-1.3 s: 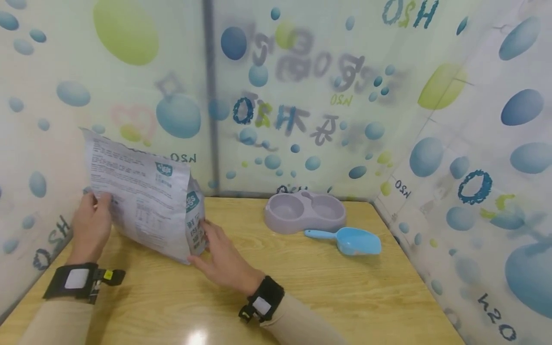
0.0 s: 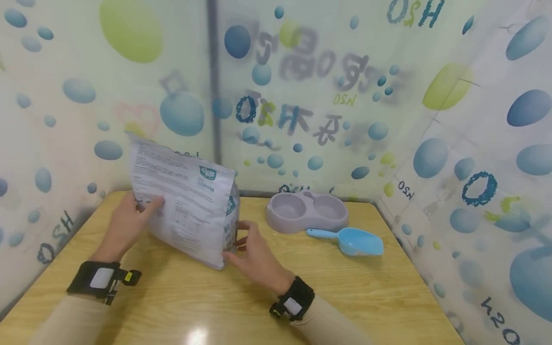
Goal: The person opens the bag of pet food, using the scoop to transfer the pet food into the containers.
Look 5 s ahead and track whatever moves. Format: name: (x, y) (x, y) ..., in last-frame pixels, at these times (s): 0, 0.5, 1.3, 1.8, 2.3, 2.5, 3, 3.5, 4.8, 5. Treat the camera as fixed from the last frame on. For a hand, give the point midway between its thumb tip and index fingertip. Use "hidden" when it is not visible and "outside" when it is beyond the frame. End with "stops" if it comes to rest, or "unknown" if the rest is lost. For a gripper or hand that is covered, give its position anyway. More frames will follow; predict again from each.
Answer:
white and teal pet food bag: (185, 202) (213, 208) (234, 213) (245, 216) (249, 220) (250, 221) (255, 225) stops
left hand: (152, 193) (186, 204) (202, 207) (219, 216) (225, 218) (227, 218) (233, 222) (232, 220) (246, 167) (248, 165)
right hand: (226, 237) (246, 235) (254, 237) (258, 235) (257, 245) (258, 249) (261, 252) (271, 254) (251, 171) (252, 171)

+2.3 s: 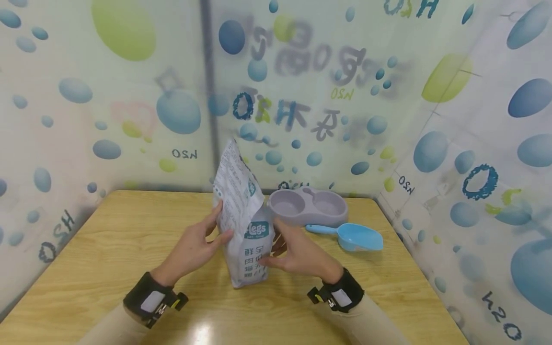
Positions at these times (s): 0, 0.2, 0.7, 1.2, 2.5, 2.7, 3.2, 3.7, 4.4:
left hand: (222, 215) (224, 216) (230, 219) (229, 218) (241, 164) (244, 162) (247, 159) (249, 173) (249, 174)
right hand: (254, 242) (255, 246) (258, 249) (269, 251) (247, 168) (248, 168) (251, 168) stops

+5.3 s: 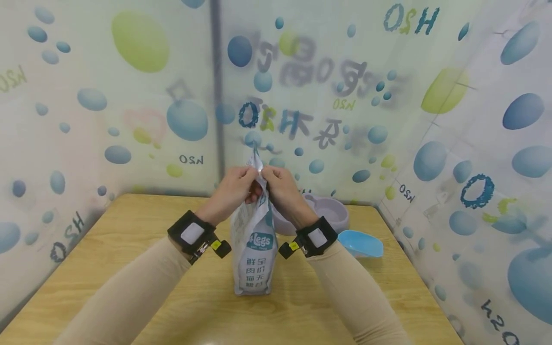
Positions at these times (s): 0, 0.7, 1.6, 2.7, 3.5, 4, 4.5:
white and teal pet food bag: (254, 227) (253, 225) (255, 226) (254, 224) (254, 225) (248, 224) (203, 211)
left hand: (252, 179) (247, 181) (246, 173) (221, 171) (229, 185) unknown
right hand: (258, 178) (260, 176) (259, 170) (283, 166) (273, 180) (268, 183) unknown

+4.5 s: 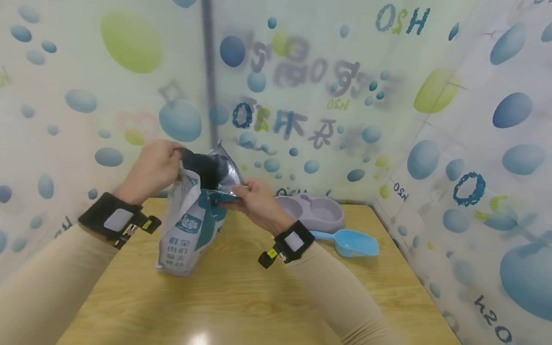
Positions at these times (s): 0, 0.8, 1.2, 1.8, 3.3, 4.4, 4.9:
white and teal pet food bag: (197, 213) (209, 225) (198, 229) (191, 228) (199, 232) stops
left hand: (181, 155) (239, 207) (228, 214) (219, 219) (236, 231) (227, 239) (227, 240)

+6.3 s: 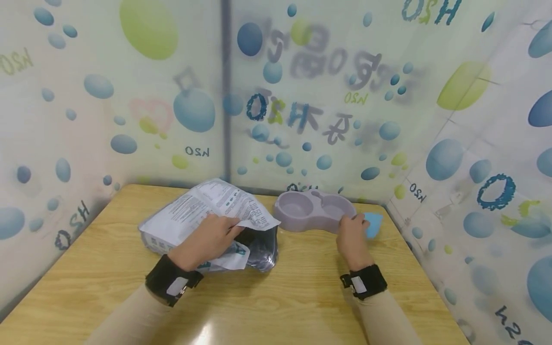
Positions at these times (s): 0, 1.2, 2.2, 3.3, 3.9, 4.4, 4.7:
blue plastic scoop: (367, 226) (310, 204) (304, 226) (274, 253) (264, 245) stops
right hand: (340, 230) (309, 218) (319, 228) (285, 255) (274, 249) stops

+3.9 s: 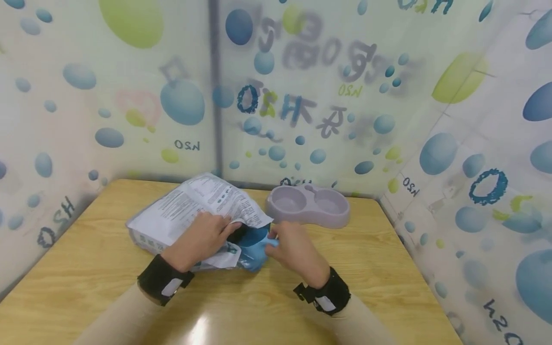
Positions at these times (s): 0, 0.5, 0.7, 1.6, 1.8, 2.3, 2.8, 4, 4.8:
blue plastic scoop: (255, 242) (254, 242) (254, 243) (256, 241) (256, 241) (257, 242) (258, 243) (271, 246) (279, 241)

